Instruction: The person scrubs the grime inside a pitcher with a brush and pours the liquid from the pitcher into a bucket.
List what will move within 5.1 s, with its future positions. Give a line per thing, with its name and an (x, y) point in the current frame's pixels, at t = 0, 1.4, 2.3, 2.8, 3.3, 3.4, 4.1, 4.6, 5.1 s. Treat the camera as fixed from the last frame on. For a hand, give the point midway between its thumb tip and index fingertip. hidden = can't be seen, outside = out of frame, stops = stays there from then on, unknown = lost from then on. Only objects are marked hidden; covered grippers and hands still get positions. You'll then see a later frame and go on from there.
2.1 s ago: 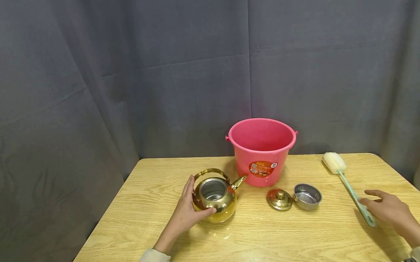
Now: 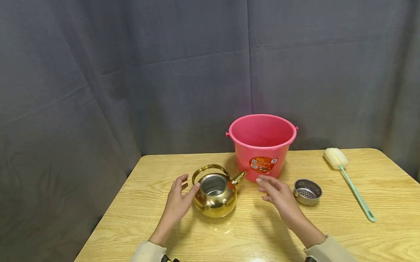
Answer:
left hand: (195, 176) (199, 180) (202, 180) (201, 180) (201, 178) (201, 178) (200, 177) (199, 174) (199, 168)
right hand: (256, 174) (231, 177) (229, 181) (228, 181) (230, 180) (231, 180) (237, 174) (238, 169) (238, 164)

